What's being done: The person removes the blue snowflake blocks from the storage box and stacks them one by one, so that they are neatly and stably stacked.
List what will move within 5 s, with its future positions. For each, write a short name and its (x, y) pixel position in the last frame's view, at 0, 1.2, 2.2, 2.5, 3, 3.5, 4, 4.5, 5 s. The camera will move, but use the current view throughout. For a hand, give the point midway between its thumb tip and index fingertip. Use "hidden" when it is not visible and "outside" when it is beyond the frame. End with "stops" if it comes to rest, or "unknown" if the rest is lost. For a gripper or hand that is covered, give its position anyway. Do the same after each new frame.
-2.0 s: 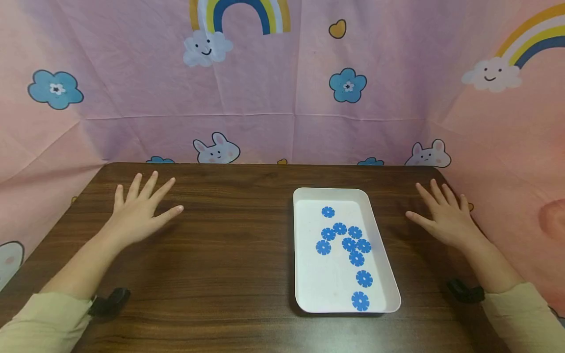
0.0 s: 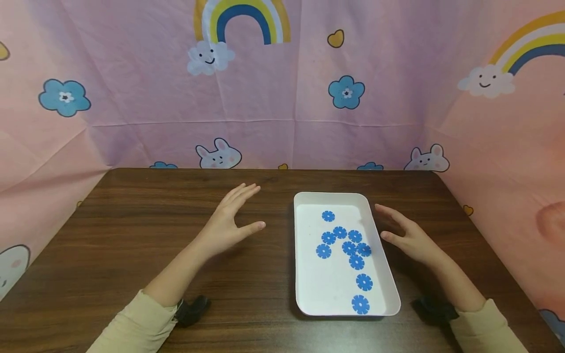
left hand: (254, 206) (315, 215) (321, 217) (321, 215) (320, 218) (320, 220) (322, 217) (323, 213) (312, 219)

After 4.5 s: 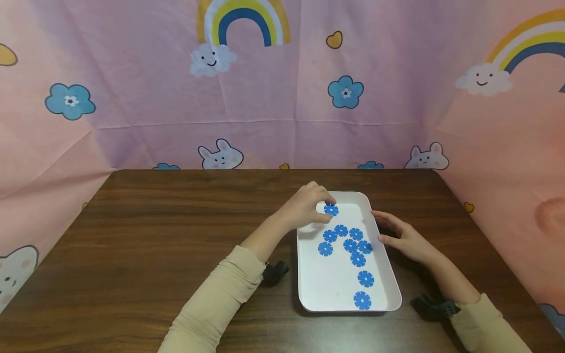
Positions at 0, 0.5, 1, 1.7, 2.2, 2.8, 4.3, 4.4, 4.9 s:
blue snowflake block: (331, 210) (319, 214) (294, 223) (268, 242) (262, 250) (262, 251) hidden hidden hidden
left hand: (324, 211) (313, 216) (289, 223) (263, 244) (257, 252) (257, 253) (317, 247) (319, 248) (320, 252)

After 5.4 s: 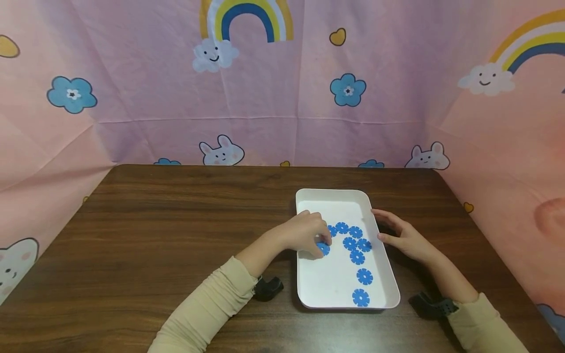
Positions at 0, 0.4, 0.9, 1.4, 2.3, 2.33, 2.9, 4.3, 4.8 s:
blue snowflake block: (323, 249) (323, 243) (315, 239) (292, 242) (264, 244) stops
left hand: (319, 251) (319, 245) (310, 242) (287, 245) (260, 247) stops

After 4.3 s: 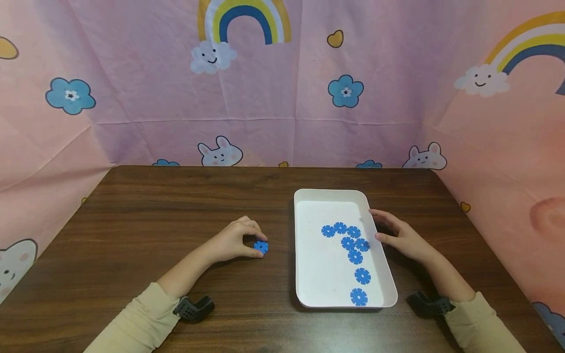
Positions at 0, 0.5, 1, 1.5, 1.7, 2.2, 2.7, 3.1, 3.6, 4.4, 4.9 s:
blue snowflake block: (358, 297) (358, 297) (358, 297) (358, 297) (358, 297) (358, 297) (358, 297) (359, 297) (357, 297) (360, 282) (344, 270)
left hand: (257, 249) (257, 249) (271, 240) (306, 252) (320, 262) (343, 285) (353, 299) (352, 300) (350, 300) (353, 285) (337, 273)

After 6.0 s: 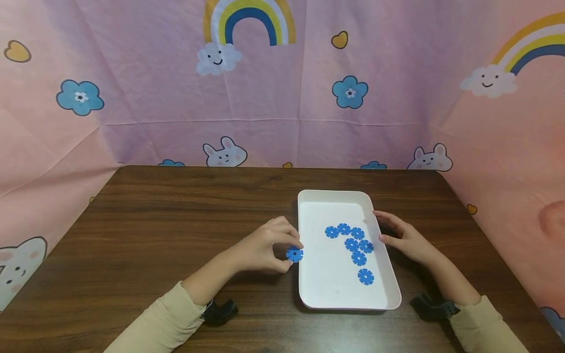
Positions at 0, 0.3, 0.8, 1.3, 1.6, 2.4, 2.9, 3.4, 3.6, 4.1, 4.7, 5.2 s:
blue snowflake block: (295, 255) (280, 250) (267, 248) stops
left hand: (288, 257) (274, 253) (261, 250) (259, 249) (259, 248) (259, 249) (260, 246) (281, 248) (296, 251) (331, 264) (355, 277) (358, 281)

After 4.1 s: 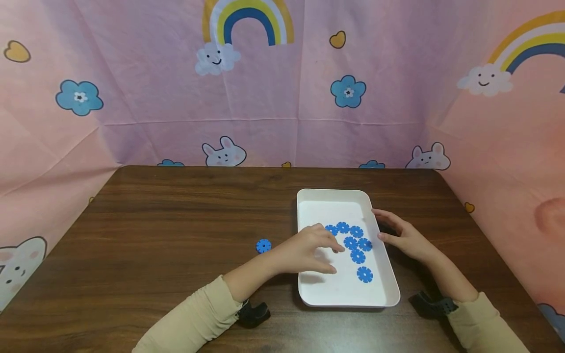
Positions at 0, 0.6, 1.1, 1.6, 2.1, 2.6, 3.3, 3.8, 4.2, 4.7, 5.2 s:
blue snowflake block: (365, 275) (365, 275) (365, 275) (360, 278) (359, 278) (360, 271) (344, 260) (322, 254) (304, 252) (283, 247) (268, 245)
left hand: (330, 262) (354, 275) (357, 279) (355, 281) (355, 282) (356, 275) (339, 265) (318, 260) (300, 256) (277, 249) (263, 248)

